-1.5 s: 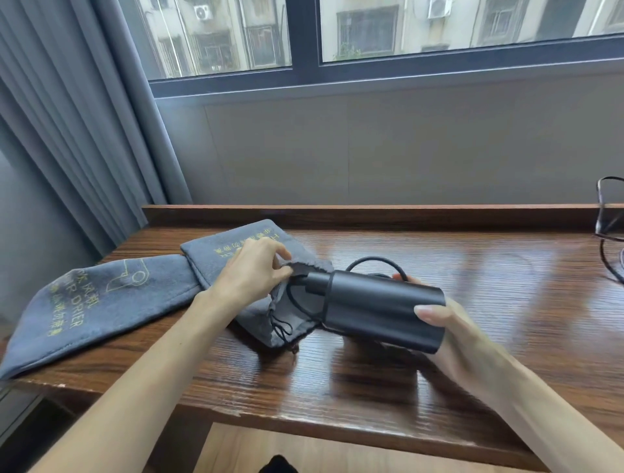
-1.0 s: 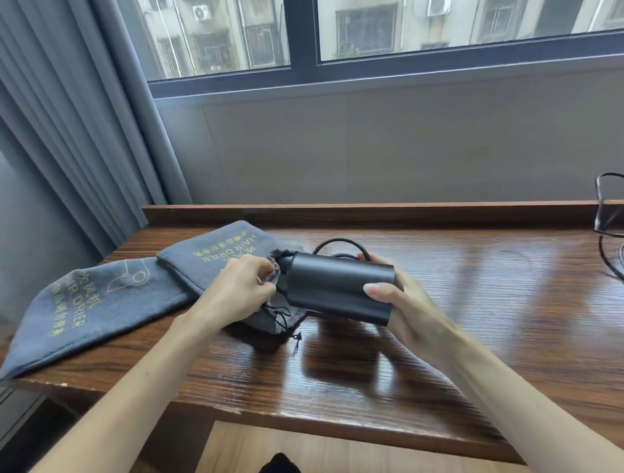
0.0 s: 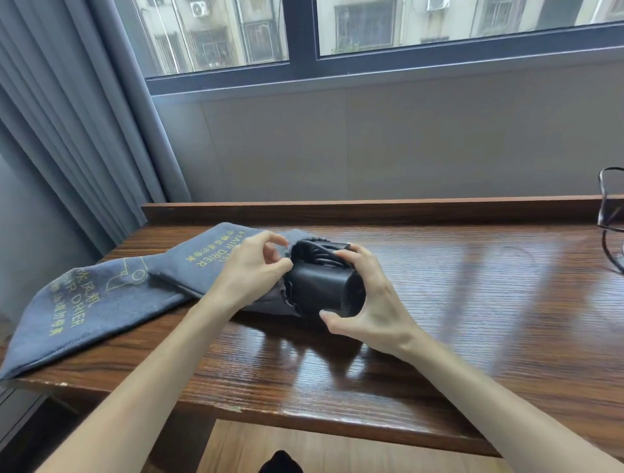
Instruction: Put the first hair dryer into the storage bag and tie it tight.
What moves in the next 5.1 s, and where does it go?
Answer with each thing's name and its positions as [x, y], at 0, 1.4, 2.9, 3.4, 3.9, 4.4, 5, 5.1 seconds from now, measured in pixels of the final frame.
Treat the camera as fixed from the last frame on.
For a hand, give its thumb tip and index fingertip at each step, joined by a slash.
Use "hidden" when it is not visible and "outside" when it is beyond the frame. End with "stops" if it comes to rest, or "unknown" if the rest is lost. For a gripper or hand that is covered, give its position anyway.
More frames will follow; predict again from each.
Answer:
black hair dryer with coiled cord: [319, 284] [317, 270] [314, 286] [318, 267] [329, 230] [334, 218] [346, 198] [346, 194]
gray drawstring storage bag: [224, 261] [244, 251] [334, 236] [335, 227] [350, 257] [358, 253] [352, 242] [352, 239]
left hand: [283, 258]/[290, 244] [294, 298]/[289, 253] [311, 312]/[297, 266] [305, 279]/[299, 267] [297, 235]/[306, 237] [290, 223]/[296, 227] [297, 193]/[302, 193] [298, 186]/[302, 187]
right hand: [321, 316]/[330, 252] [294, 296]/[321, 238] [362, 288]/[367, 280] [353, 263]/[370, 263] [372, 219]/[380, 220] [391, 202]/[394, 203] [400, 195]/[400, 197] [399, 190]/[401, 192]

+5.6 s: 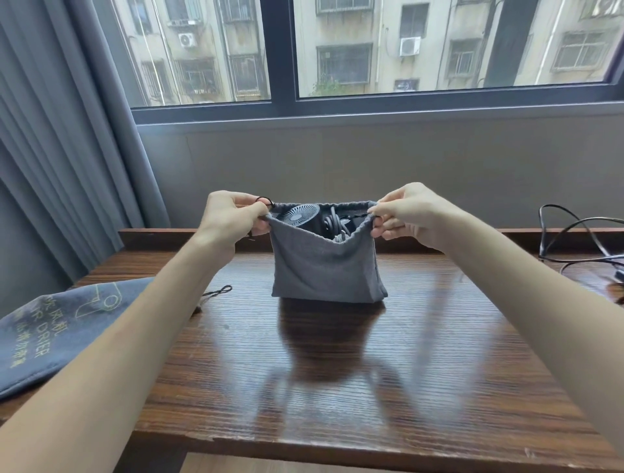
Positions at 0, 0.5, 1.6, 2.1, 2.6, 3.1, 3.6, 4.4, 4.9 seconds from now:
black hair dryer with coiled cord: [315, 220] [315, 190] hidden hidden hidden hidden hidden hidden hidden
gray drawstring storage bag: [326, 259] [326, 232] [329, 211] [334, 208] [333, 188] [323, 220] [332, 281] [339, 336] [341, 338]
left hand: [260, 212]/[269, 209] [261, 181]/[269, 180] [262, 145]/[268, 143] [266, 135]/[267, 131] [270, 114]/[273, 107] [256, 173]/[263, 170] [247, 281]/[274, 274] [263, 415]/[247, 439] [274, 385]/[249, 427]
right hand: [371, 213]/[371, 215] [379, 181]/[376, 184] [387, 144]/[388, 145] [389, 130]/[388, 130] [392, 114]/[395, 112] [384, 162]/[383, 162] [412, 292]/[403, 284] [438, 399]/[431, 407] [459, 377]/[430, 360]

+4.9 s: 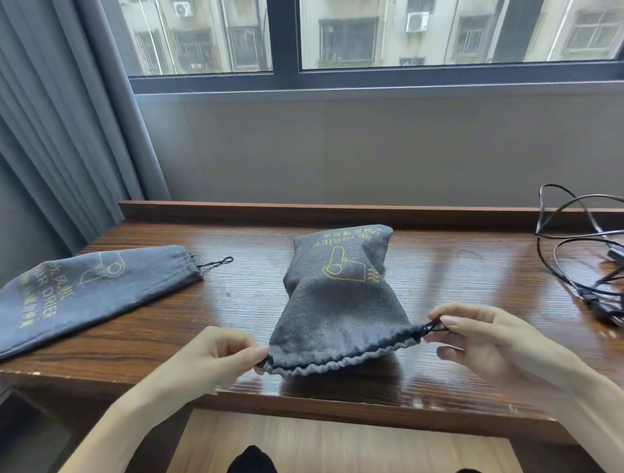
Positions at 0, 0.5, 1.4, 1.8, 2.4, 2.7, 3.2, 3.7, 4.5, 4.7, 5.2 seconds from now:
left hand: [276, 342]/[252, 379] [268, 357]/[246, 376] unknown
right hand: [452, 334]/[426, 322] [430, 369]/[442, 381] unknown

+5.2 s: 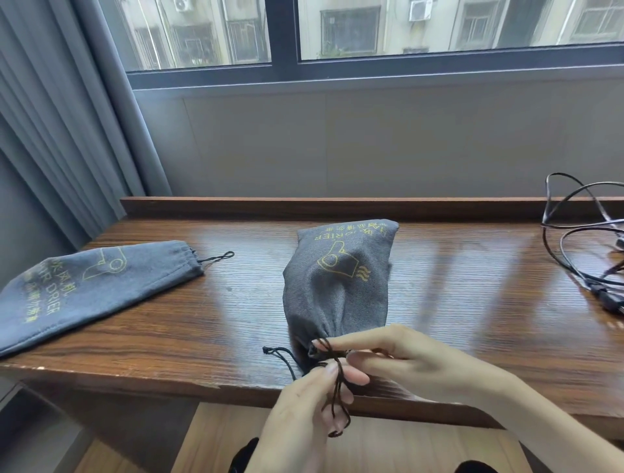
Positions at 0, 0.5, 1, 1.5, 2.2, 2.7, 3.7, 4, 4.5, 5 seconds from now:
left hand: [346, 368]/[368, 388] [349, 395]/[365, 407] [349, 371]/[365, 383] [348, 355]/[363, 365] [314, 357]/[309, 394] [314, 277]/[315, 301] [342, 303]/[353, 316] [345, 316]/[335, 346] [339, 324]/[331, 349] [345, 324]/[336, 347]
right hand: [345, 355]/[311, 347] [337, 378]/[329, 377] [363, 361]/[372, 364] [348, 311]/[382, 321] [395, 275]/[388, 278] [386, 282]/[376, 284] [374, 297]/[371, 308] [391, 323]/[406, 339] [333, 304]/[322, 302] [354, 306]/[358, 314]

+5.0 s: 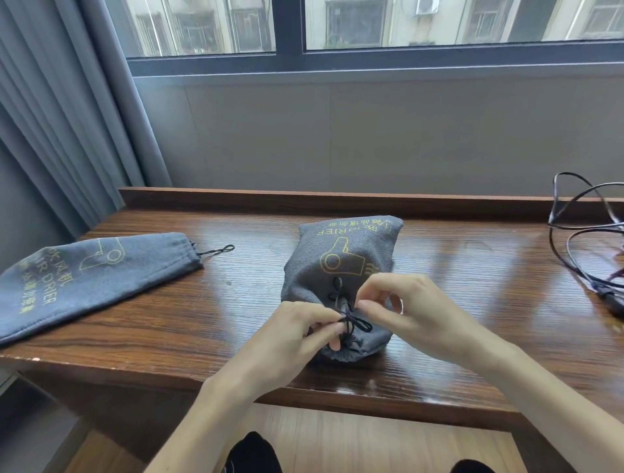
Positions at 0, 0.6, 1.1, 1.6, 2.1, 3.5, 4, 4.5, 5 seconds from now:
left hand: [347, 322]/[337, 345] [346, 330]/[338, 354] [339, 332]/[337, 338] [349, 348]/[326, 336] [340, 333]/[338, 331] [344, 339]/[340, 341] [305, 339]/[303, 353] [290, 358]/[283, 376] [284, 296]/[285, 306]
right hand: [357, 304]/[361, 312] [344, 340]/[333, 332] [342, 334]/[334, 339] [339, 327]/[337, 341] [338, 319]/[334, 336] [341, 327]/[330, 342] [358, 324]/[368, 339] [378, 335]/[394, 346] [392, 278]/[398, 279]

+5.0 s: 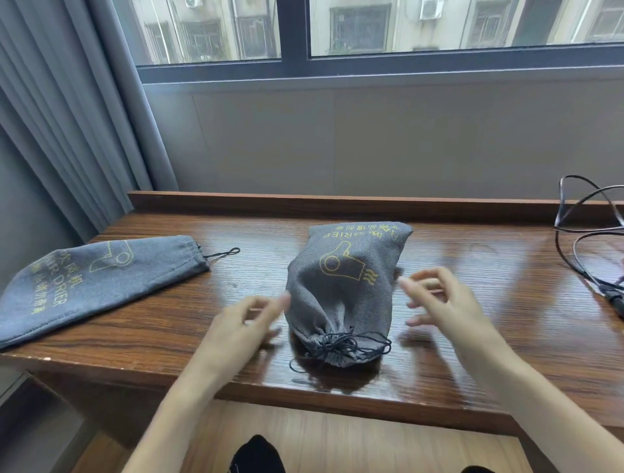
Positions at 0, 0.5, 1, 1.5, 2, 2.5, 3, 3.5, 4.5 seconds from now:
gray drawstring storage bag: [344, 289] [344, 280] [269, 247] [234, 239] [232, 239] [238, 241] stops
gray drawstring storage bag: [94, 282] [94, 282] [94, 282] [94, 282] [57, 273] [79, 224] [201, 203] [372, 146] [379, 266]
left hand: [289, 298]/[290, 308] [320, 269]/[315, 270] [244, 233]/[243, 230] [213, 224]/[193, 223] [150, 285]/[136, 257] [48, 207]/[58, 202] [229, 116]/[238, 129] [344, 102]/[356, 96] [367, 274]/[351, 258]
right hand: [396, 281]/[403, 282] [354, 239]/[359, 240] [283, 223]/[293, 220] [242, 210]/[265, 212] [255, 209]/[271, 214] [285, 240]/[283, 243] [310, 198]/[296, 200] [420, 159]/[418, 135] [392, 276]/[388, 275]

